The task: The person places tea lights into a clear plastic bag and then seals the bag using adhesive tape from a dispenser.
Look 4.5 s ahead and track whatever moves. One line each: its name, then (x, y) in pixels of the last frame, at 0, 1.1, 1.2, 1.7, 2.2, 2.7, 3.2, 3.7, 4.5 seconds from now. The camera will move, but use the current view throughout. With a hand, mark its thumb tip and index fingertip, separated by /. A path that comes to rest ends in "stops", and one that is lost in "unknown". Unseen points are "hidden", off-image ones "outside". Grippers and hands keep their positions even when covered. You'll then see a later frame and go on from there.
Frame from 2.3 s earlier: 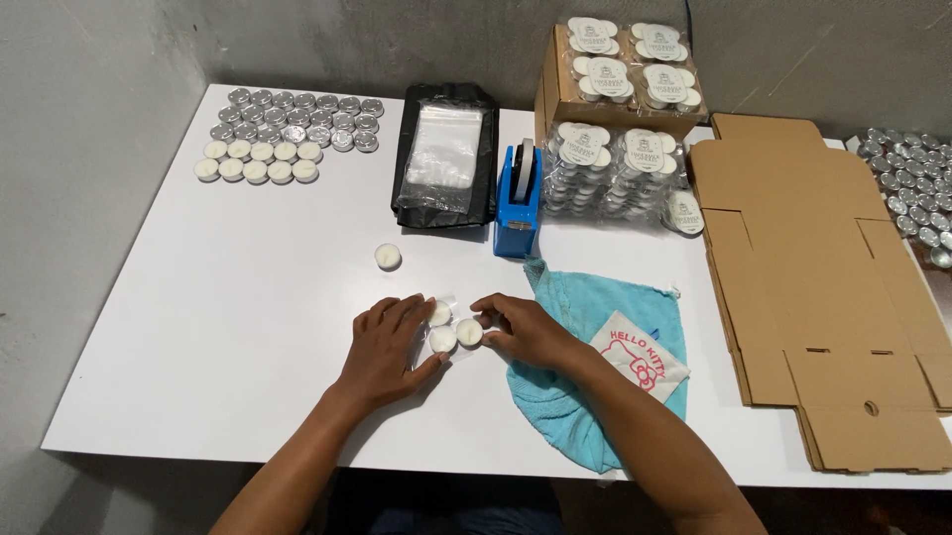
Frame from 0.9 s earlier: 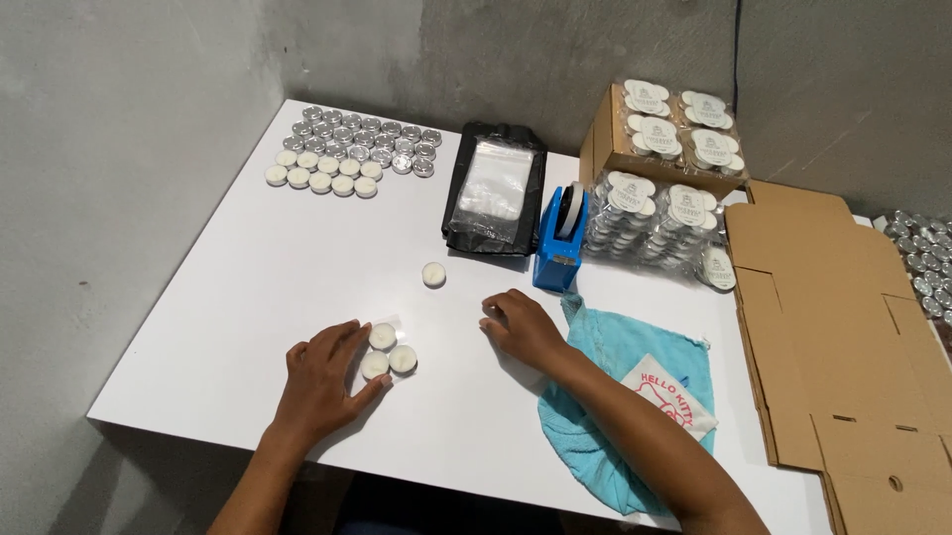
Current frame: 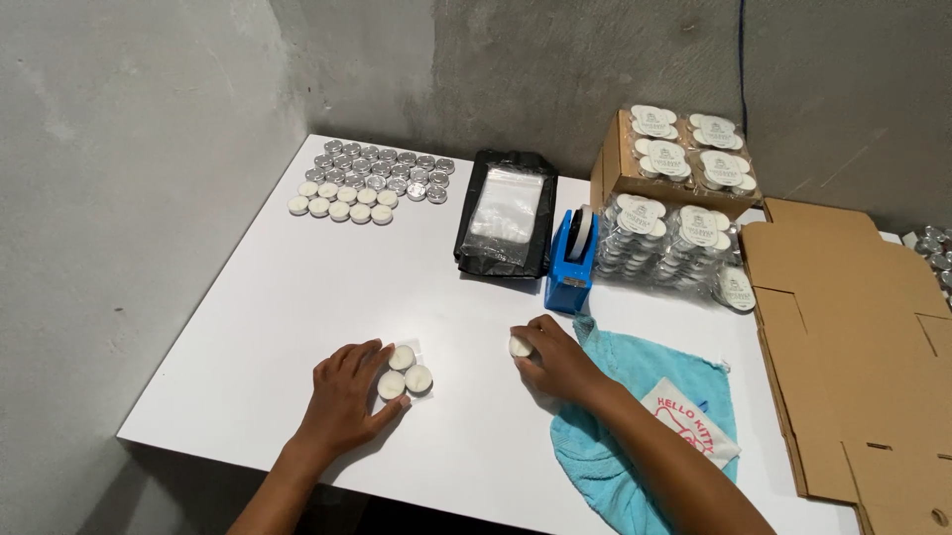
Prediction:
clear plastic bag: (403, 372) (497, 359) (496, 359) (493, 360) (490, 360) (490, 360) (495, 362) (499, 366) (503, 366)
white tea light: (519, 346) (519, 351) (517, 349) (507, 352) (502, 351) (492, 346) stops
white tea light: (418, 379) (506, 374) (504, 373) (500, 376) (494, 373) (489, 371) (486, 372) stops
white tea light: (391, 385) (483, 368) (481, 366) (478, 368) (471, 366) (468, 367) (469, 370) hidden hidden
white tea light: (400, 358) (498, 346) (495, 345) (487, 347) (483, 344) hidden hidden hidden hidden
left hand: (405, 402)/(390, 350) (494, 389)/(493, 338) (491, 387)/(489, 333) (491, 383)/(489, 331) (491, 383)/(486, 330) (493, 384)/(488, 330) (496, 386)/(491, 332) (504, 392)/(497, 338) (487, 380)/(485, 330)
right hand: (518, 361)/(511, 334) (533, 364)/(537, 319) (533, 361)/(540, 320) (519, 373)/(524, 338) (515, 380)/(517, 355) (507, 379)/(510, 355) (505, 374)/(505, 357) (499, 381)/(510, 372) (528, 362)/(531, 364)

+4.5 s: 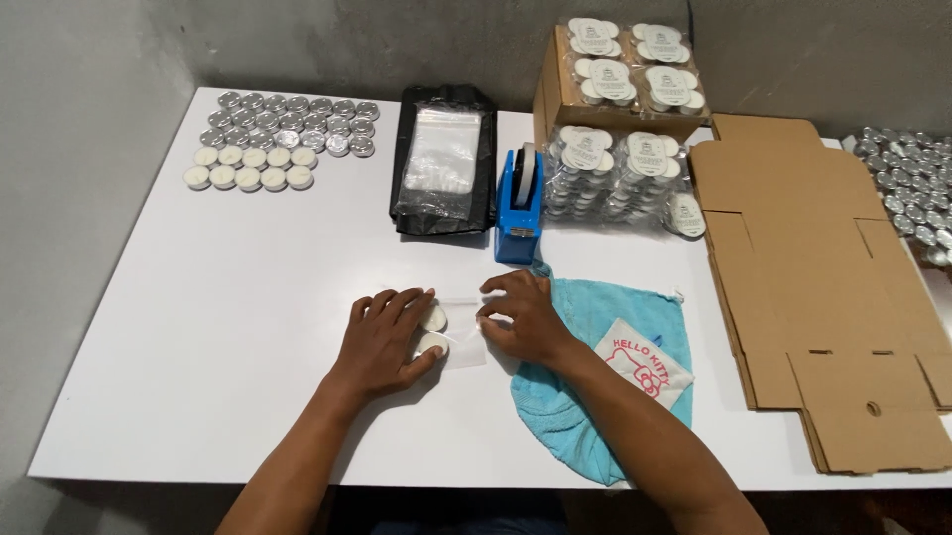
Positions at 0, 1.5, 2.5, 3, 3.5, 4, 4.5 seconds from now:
clear plastic bag: (454, 331) (452, 352) (456, 363) (456, 363) (456, 363) (456, 363) (449, 355)
white tea light: (434, 318) (433, 345) stops
white tea light: (431, 345) (463, 348) stops
rounded white printed label: (686, 214) (683, 210) (690, 212) (701, 211) (732, 195) (643, 190) (466, 256)
left hand: (439, 349)/(432, 295) (448, 373)/(440, 302) (440, 317)/(438, 280) (433, 313)/(435, 280) (429, 312)/(432, 309) (424, 309)/(420, 310) (421, 301)/(424, 298)
right hand: (482, 322)/(485, 323) (678, 220)/(699, 210) (690, 223)/(701, 217) (708, 216)/(706, 221) (741, 195)/(757, 186) (656, 193)/(671, 161) (484, 250)/(479, 235)

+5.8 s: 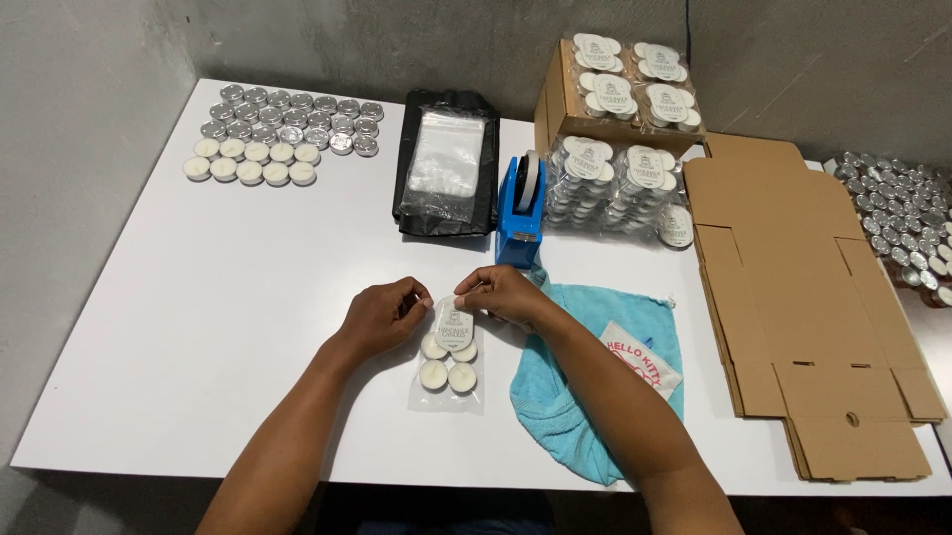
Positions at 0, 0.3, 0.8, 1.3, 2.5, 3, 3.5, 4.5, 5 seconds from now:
clear plastic bag: (448, 358) (446, 361) (444, 362) (448, 361) (451, 363) (462, 343) (469, 339) (472, 338) (463, 313)
rounded white printed label: (454, 322) (452, 331) (448, 344) (452, 349) (450, 359) (459, 345) (468, 344) (471, 344) (462, 319)
left hand: (424, 304)/(424, 303) (424, 305)/(423, 304) (424, 306)/(423, 305) (462, 397)/(426, 306) (426, 332)/(419, 337) (423, 308)/(432, 314) (444, 316)/(450, 312) (447, 329)/(454, 304) (432, 299)/(436, 287)
right hand: (460, 304)/(456, 292) (459, 306)/(455, 299) (459, 317)/(457, 312) (456, 311)/(453, 307) (479, 335)/(480, 342) (488, 302)/(489, 306) (494, 297)/(494, 300) (499, 292)/(497, 293) (495, 287)/(491, 281)

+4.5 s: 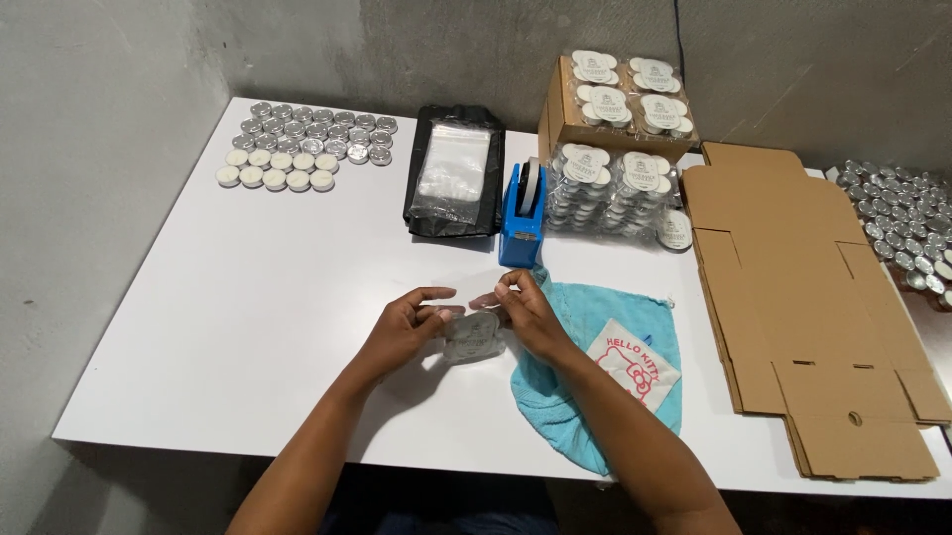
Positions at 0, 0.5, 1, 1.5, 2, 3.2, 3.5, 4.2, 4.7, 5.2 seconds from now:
clear plastic bag: (472, 325) (463, 301) (460, 295) (456, 322) (457, 324) (456, 318) stops
rounded white printed label: (472, 333) (463, 308) hidden hidden hidden hidden hidden hidden hidden hidden
piece of clear adhesive tape: hidden hidden hidden hidden hidden hidden hidden (524, 214) (515, 234) (518, 242)
left hand: (448, 317)/(456, 294) (434, 288)/(440, 278) (430, 296)/(429, 292) (425, 343)/(425, 332) (443, 334)/(446, 328) (440, 329)/(446, 322) stops
right hand: (499, 284)/(496, 286) (494, 278)/(490, 274) (494, 291)/(490, 286) (493, 335)/(488, 312) (487, 329)/(477, 325) (507, 301)/(499, 293) (549, 233)/(550, 232) (531, 213)/(529, 219) (521, 232)/(530, 226) (521, 240)/(540, 240)

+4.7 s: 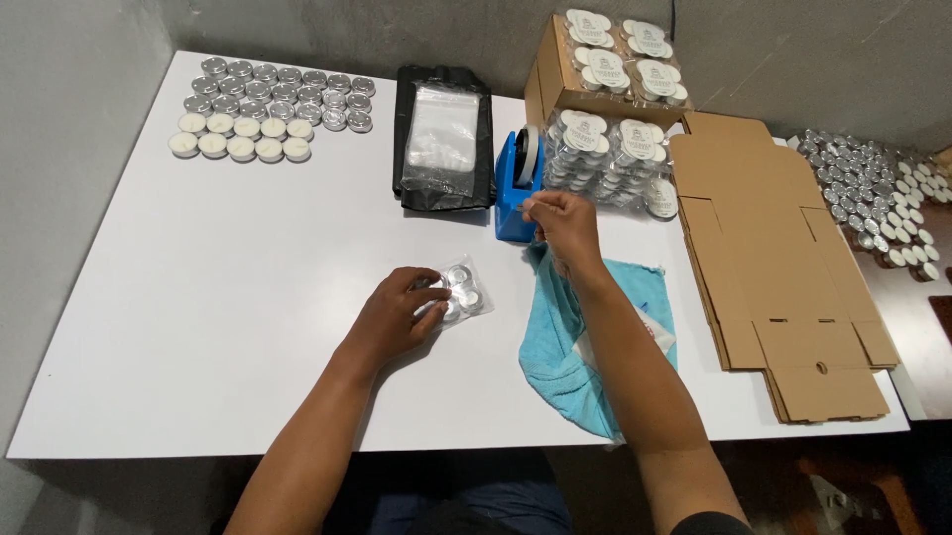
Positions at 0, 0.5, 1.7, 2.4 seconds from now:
piece of clear adhesive tape: (519, 205) (521, 214) (525, 218) (505, 253)
right hand: (528, 203)/(534, 196) (526, 211)/(543, 211) (527, 224)/(532, 224) (505, 251)/(503, 252)

